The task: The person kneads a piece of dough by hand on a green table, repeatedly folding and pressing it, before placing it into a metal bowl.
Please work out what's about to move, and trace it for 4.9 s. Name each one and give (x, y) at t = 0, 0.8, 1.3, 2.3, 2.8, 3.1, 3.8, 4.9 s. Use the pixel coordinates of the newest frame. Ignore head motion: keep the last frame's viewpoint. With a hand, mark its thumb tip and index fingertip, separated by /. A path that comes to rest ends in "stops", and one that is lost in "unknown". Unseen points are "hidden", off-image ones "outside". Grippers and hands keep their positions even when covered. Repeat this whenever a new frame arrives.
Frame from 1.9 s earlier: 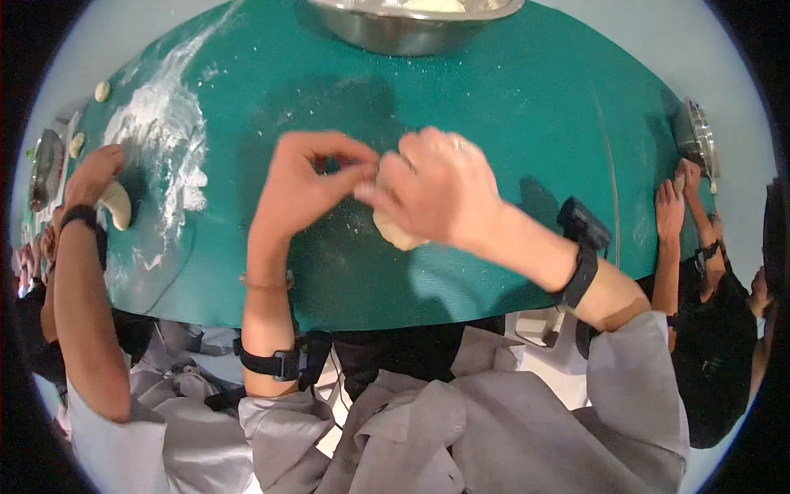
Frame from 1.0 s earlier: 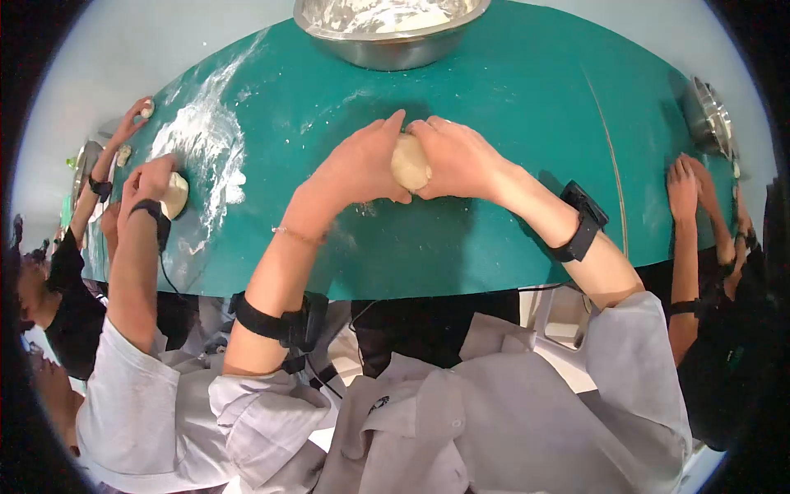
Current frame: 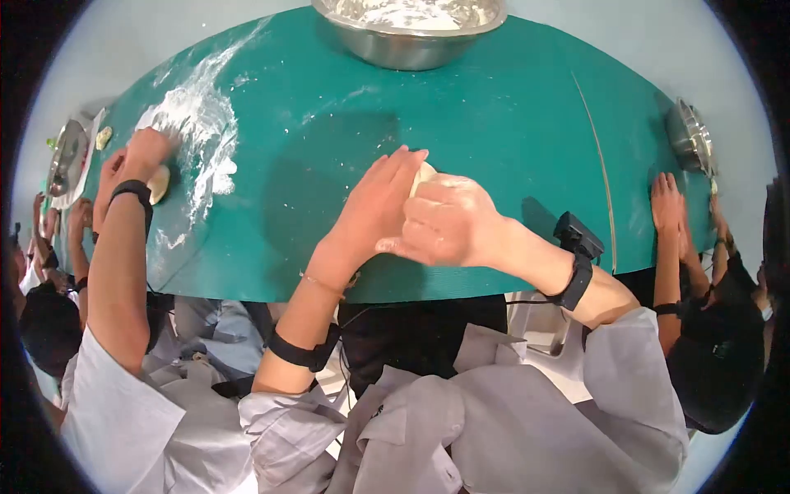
pale dough lump: (423, 183) (427, 166) (418, 178) (466, 128) (446, 135) (459, 155) (446, 135) (421, 122)
left hand: (426, 213)/(424, 155) (422, 201)/(387, 140) (421, 207)/(409, 147) (400, 74)/(404, 80) (408, 94)/(420, 96) (413, 97)/(421, 98) (406, 82)/(417, 85) (442, 164)/(436, 90)
right hand: (389, 247)/(425, 231) (411, 92)/(424, 106) (398, 185)/(421, 154) (485, 99)/(476, 95) (446, 136)/(435, 89) (447, 160)/(460, 146) (391, 182)/(409, 172) (404, 107)/(423, 84)

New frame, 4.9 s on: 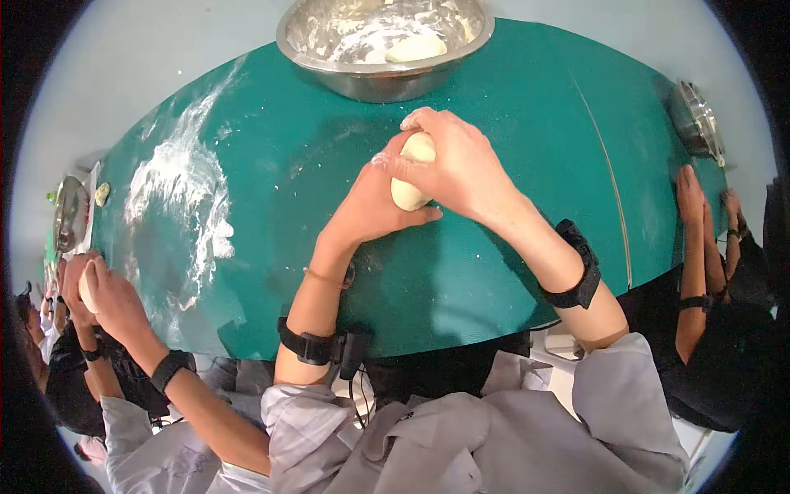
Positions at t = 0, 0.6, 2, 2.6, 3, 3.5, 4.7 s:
pale dough lump: (413, 172) (449, 198) (410, 197) (385, 221) (371, 197) (403, 183) (411, 220)
left hand: (442, 215)/(426, 130) (423, 249)/(427, 139) (328, 127)/(339, 109) (343, 127)/(358, 119) (316, 128)/(334, 121) (336, 122)/(377, 118) (322, 121)/(363, 121)
right hand: (391, 161)/(410, 126) (462, 225)/(440, 182) (374, 130)/(397, 148) (380, 277)/(365, 196) (366, 210)/(373, 177) (395, 185)/(397, 146) (378, 205)/(412, 190)

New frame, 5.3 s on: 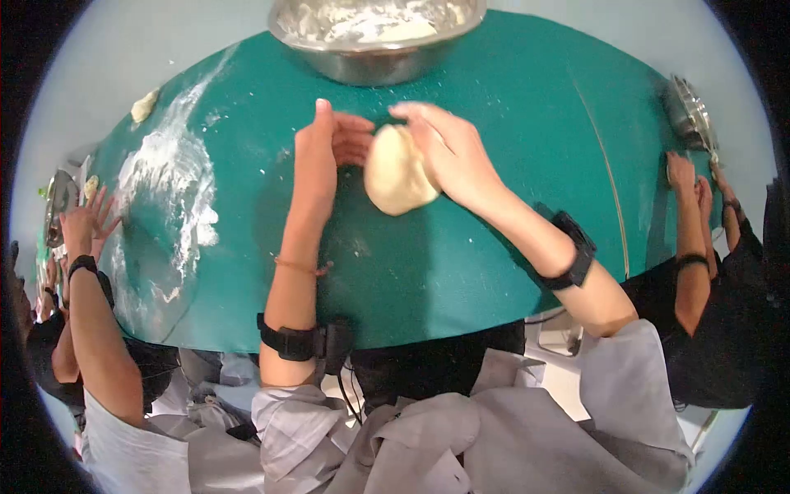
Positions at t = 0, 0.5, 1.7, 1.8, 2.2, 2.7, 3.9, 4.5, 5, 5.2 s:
pale dough lump: (399, 169) (405, 215) (399, 210) (392, 236) (398, 229) (442, 144) (397, 158) (383, 241) (394, 155) (396, 184)
left hand: (319, 99)/(366, 124) (302, 102)/(353, 120) (360, 100)/(395, 132) (342, 97)/(380, 125) (321, 98)/(358, 113) (335, 96)/(372, 118) (300, 96)/(344, 111) (310, 97)/(349, 111) (332, 103)/(354, 115) (323, 106)/(345, 116)
right hand: (410, 126)/(399, 111) (377, 311)/(367, 235) (395, 236)/(385, 195) (374, 263)/(379, 213) (355, 207)/(377, 194) (469, 103)/(452, 95) (390, 103)/(398, 89) (380, 258)/(368, 218) (381, 114)/(385, 99) (400, 181)/(396, 153)

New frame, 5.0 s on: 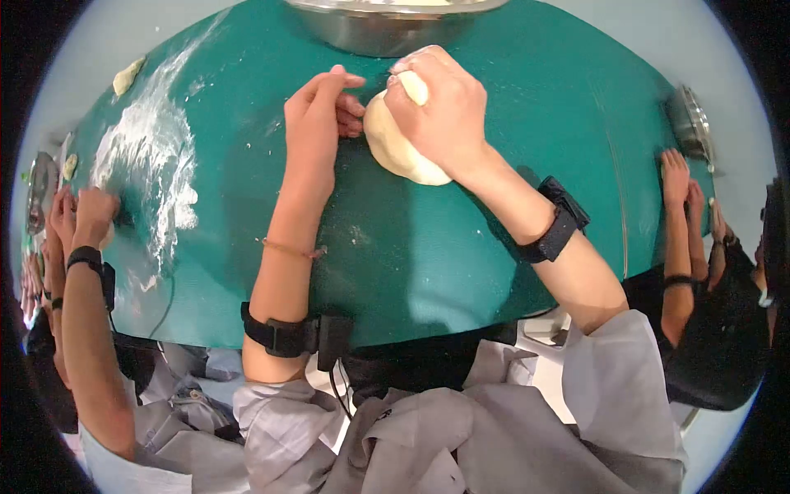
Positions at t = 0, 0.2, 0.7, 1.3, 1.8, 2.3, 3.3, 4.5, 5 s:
pale dough lump: (405, 133) (410, 167) (370, 197) (421, 118) (417, 192) (379, 133) (450, 169) (430, 206) (358, 192)
left hand: (338, 69)/(360, 85) (326, 71)/(350, 85) (327, 74)/(350, 83) (340, 79)/(354, 86) (353, 83)/(365, 103) (297, 71)/(317, 81) (347, 85)/(350, 78) (343, 76)/(354, 76) (311, 70)/(323, 75)
right hand: (394, 86)/(399, 69) (415, 163)/(413, 131) (357, 210)/(362, 177) (451, 81)/(432, 60) (392, 246)/(406, 198) (332, 80)/(368, 87) (411, 245)/(430, 235) (423, 251)/(420, 238) (315, 158)/(335, 154)

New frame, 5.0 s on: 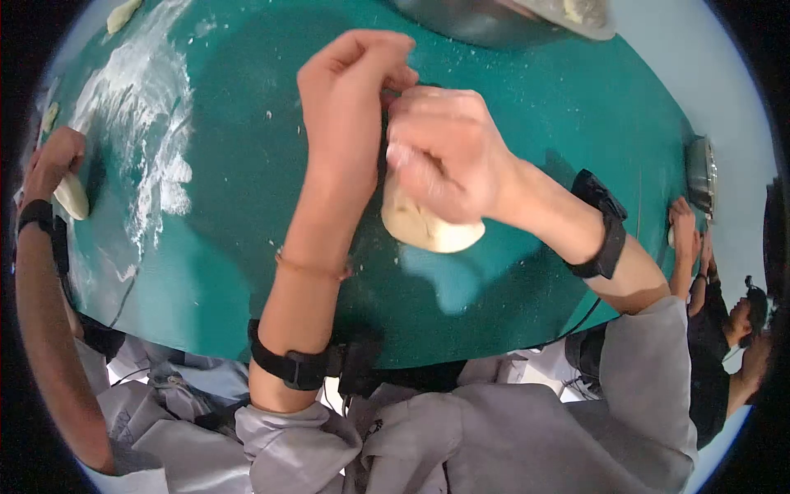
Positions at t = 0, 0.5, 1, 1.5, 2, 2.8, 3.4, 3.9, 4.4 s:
pale dough lump: (430, 216) (481, 174) (555, 248) (524, 174) (524, 241) (476, 120) (519, 209) (477, 133) (521, 256)
left hand: (398, 36)/(406, 46) (472, 57)/(488, 64) (570, 254)/(559, 234) (545, 90)/(526, 97) (421, 14)/(440, 35) outside/(402, 17) (370, 13)/(410, 35) (384, 12)/(415, 32) (377, 15)/(410, 35)
right hand: (381, 160)/(402, 157) (523, 146)/(501, 111) (610, 186)/(598, 181) (573, 127)/(552, 105) (516, 271)/(523, 244) (494, 27)/(467, 43) (496, 249)/(522, 185) (481, 70)/(496, 67) (509, 271)/(535, 223)

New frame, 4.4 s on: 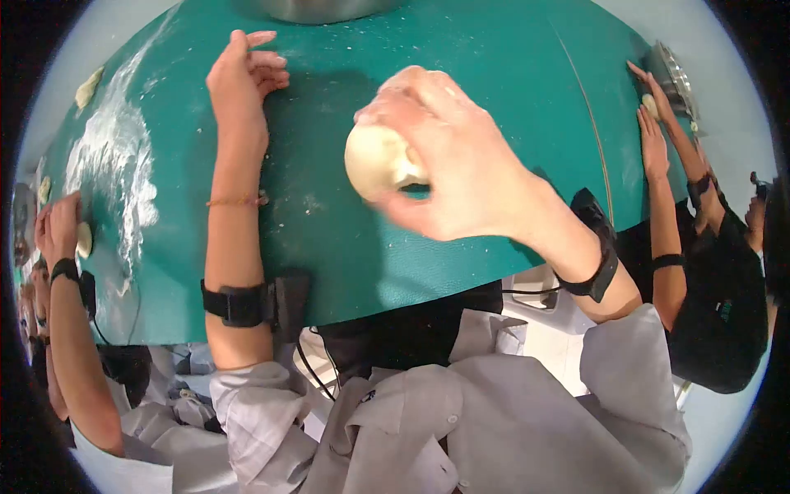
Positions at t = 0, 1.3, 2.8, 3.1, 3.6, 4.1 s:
pale dough lump: (383, 162) (376, 127) (366, 123) (418, 169) (367, 182) (388, 82)
left hand: (238, 34)/(273, 36) (287, 26)/(315, 46) (249, 35)/(282, 38) (259, 31)/(289, 37) (253, 32)/(285, 42) (259, 31)/(290, 38)
right hand: (384, 183)/(375, 124) (394, 131)/(405, 81) (346, 67)/(365, 71) (423, 171)/(399, 105) (339, 175)/(359, 146) (391, 22)/(377, 18)

